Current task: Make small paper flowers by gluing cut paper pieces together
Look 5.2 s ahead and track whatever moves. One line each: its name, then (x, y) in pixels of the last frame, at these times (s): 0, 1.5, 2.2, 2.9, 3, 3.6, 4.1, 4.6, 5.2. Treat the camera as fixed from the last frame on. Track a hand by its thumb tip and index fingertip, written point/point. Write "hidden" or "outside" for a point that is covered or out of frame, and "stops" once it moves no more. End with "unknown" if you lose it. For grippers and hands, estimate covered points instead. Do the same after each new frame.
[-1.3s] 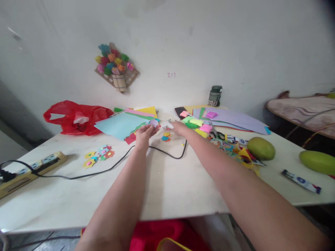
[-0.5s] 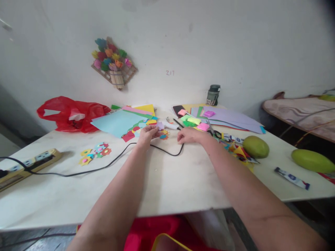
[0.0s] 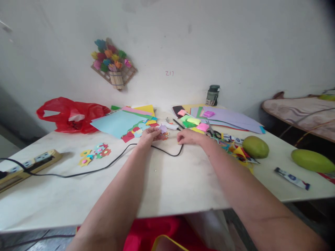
lavender paper flower: (163, 129) (167, 133) stops
left hand: (163, 131)/(159, 132) (167, 134)/(165, 135) (167, 134)/(166, 134) (168, 134)/(166, 135) stops
right hand: (181, 144)/(178, 144) (169, 132)/(168, 132) (169, 132)/(165, 131) (167, 130)/(169, 133) (166, 130)/(170, 134) stops

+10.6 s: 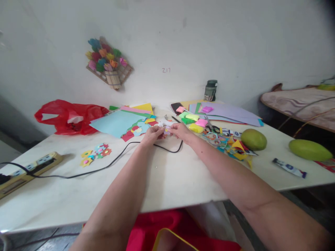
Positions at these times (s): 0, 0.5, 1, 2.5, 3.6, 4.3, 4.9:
right hand: (165, 129)/(170, 132) (166, 128)/(168, 132) (167, 126)/(169, 132) (166, 128)/(169, 132) (170, 130)/(166, 124) (168, 129)/(172, 130) (168, 132)/(168, 128)

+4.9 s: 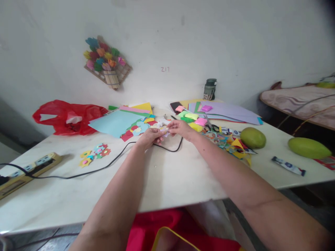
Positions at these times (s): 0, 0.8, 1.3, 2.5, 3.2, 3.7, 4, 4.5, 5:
lavender paper flower: (164, 131) (165, 129) (165, 130) hidden (106, 144) (100, 149) stops
left hand: (167, 131)/(162, 136) (165, 131)/(163, 134) (164, 130)/(163, 133) (149, 122)/(147, 125) (106, 145)/(103, 147) (89, 136)/(92, 138) unknown
right hand: (167, 132)/(167, 128) (168, 131)/(167, 131) (172, 127)/(172, 125) (165, 130)/(170, 137) (160, 136)/(161, 139) (138, 136)/(135, 136) (163, 120)/(158, 117) (171, 125)/(172, 126) (163, 134)/(162, 134)

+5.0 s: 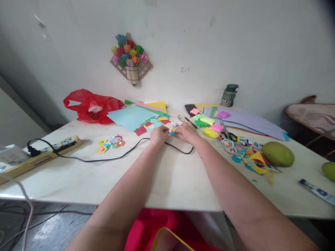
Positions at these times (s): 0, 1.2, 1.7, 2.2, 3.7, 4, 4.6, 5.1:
blue paper flower: (173, 133) (172, 129) (178, 131) (180, 131) (185, 135) (183, 139) stops
yellow clay packet: (210, 132) (210, 132) (210, 132) (210, 132) (207, 132) (206, 130) (193, 124) (179, 128)
left hand: (167, 132)/(169, 131) (173, 127)/(172, 131) (180, 130)/(178, 133) (180, 130)/(178, 130) (185, 136)/(183, 134) (182, 136)/(181, 136) (183, 126)/(179, 124) (180, 126)/(176, 125)
right hand: (176, 135)/(174, 134) (175, 127)/(173, 127) (178, 129)/(179, 129) (181, 129)/(181, 129) (209, 127)/(211, 126) (206, 134)/(210, 130) (192, 128)/(191, 117) (180, 128)/(181, 118)

